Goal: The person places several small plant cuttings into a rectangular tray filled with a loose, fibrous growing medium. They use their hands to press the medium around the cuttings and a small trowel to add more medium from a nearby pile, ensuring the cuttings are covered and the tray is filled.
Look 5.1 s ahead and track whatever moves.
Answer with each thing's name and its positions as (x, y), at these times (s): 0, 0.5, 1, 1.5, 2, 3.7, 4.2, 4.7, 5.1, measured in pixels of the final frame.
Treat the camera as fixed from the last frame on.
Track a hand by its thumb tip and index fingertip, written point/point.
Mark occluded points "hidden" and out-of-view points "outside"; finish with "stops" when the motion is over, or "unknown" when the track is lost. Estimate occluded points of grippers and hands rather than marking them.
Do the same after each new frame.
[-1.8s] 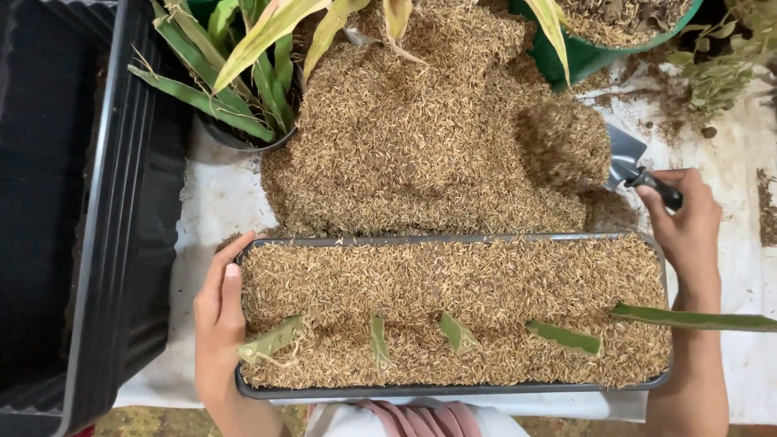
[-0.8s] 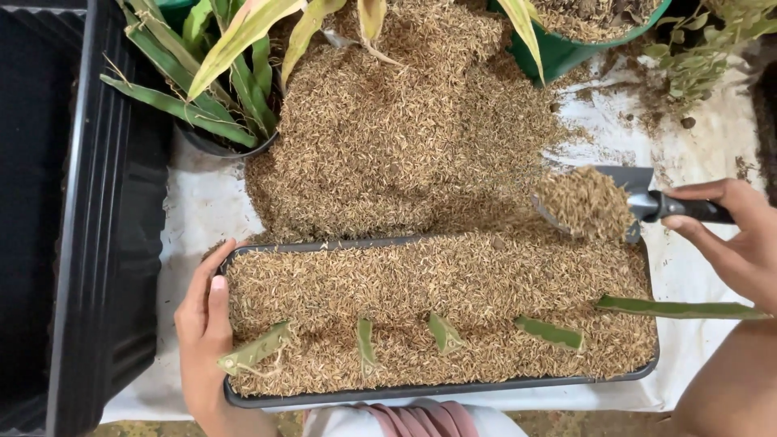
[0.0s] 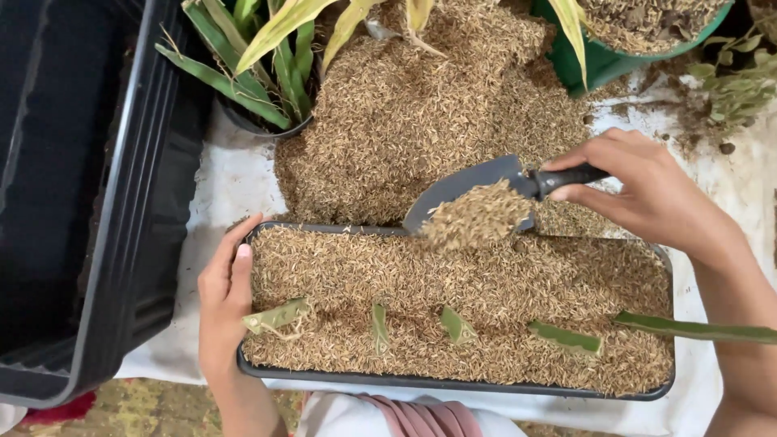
small metal trowel with black handle: (500, 194) (372, 182) (328, 202) (390, 189) (579, 191) hidden hidden (751, 325) (695, 273)
left hand: (247, 246)/(261, 216) (235, 246)/(252, 216) (224, 246)/(242, 215) (229, 247)/(243, 212) (235, 247)/(245, 212) (234, 253)/(248, 219) (234, 252)/(248, 221) (238, 253)/(250, 220) (238, 257)/(252, 224)
right hand: (561, 199)/(550, 168) (451, 184)/(425, 159) (404, 192)/(377, 172) (470, 198)/(442, 175) (654, 217)/(648, 183) unknown

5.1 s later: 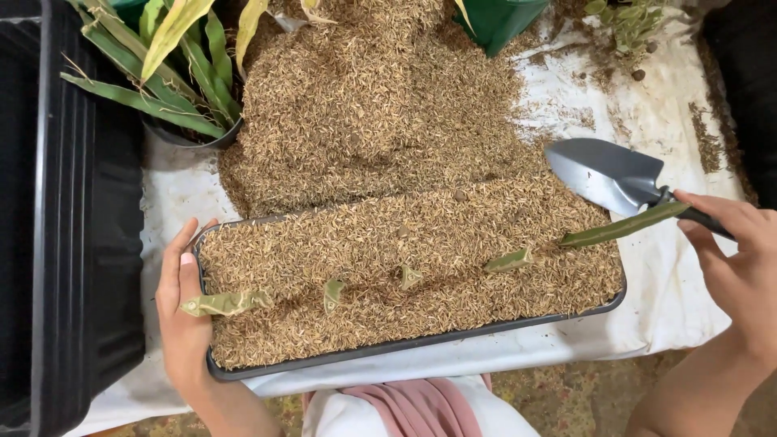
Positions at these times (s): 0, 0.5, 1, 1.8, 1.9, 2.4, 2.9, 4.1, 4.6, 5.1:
small metal trowel with black handle: (626, 182) (570, 170) (497, 158) (706, 203) (703, 201) (657, 164) (589, 150) (669, 165) (574, 137) (616, 102)
right hand: (685, 221)/(681, 194) (637, 191)/(623, 166) (568, 166)/(547, 140) (712, 255)/(725, 242) (703, 250)/(719, 246) (650, 211)/(666, 211) (609, 193)/(616, 181) (659, 208)/(673, 208) (613, 187)/(604, 172) (625, 152)/(638, 142)

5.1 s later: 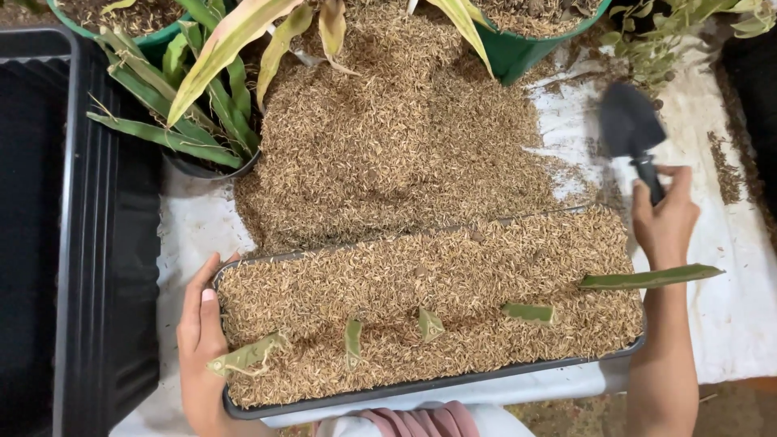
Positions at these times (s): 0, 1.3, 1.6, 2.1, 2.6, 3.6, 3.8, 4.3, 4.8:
small metal trowel with black handle: (634, 134) (641, 64) (650, 41) (605, 48) (588, 86) (619, 57) (605, 72) (595, 75) (587, 60)
right hand: (643, 184)/(656, 174) (655, 102)/(666, 91) (672, 77)/(686, 58) (635, 80)/(644, 57) (617, 127)/(623, 99) (642, 93)/(649, 75) (644, 102)/(643, 79) (625, 108)/(627, 89) (608, 93)/(609, 77)

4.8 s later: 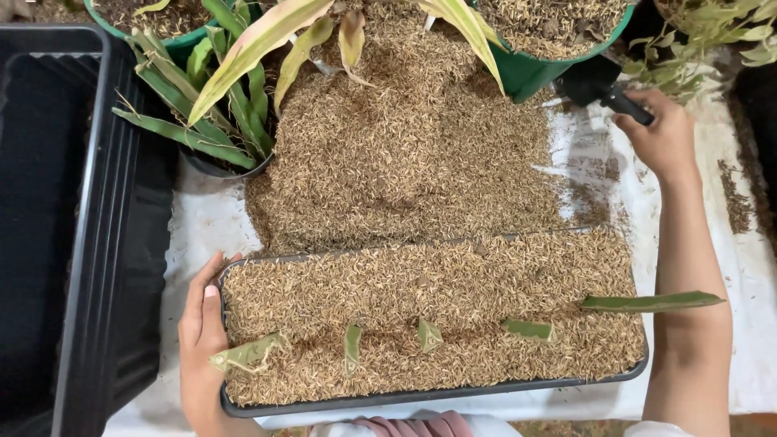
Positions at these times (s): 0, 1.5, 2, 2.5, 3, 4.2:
small metal trowel with black handle: (600, 85) (570, 126) (612, 82) (561, 159) (642, 132) (600, 190)
right hand: (619, 118)/(621, 103) (595, 157)/(597, 140) (634, 114)/(643, 93) (584, 197)/(588, 176) (656, 172)/(666, 152) (638, 244)/(632, 216)

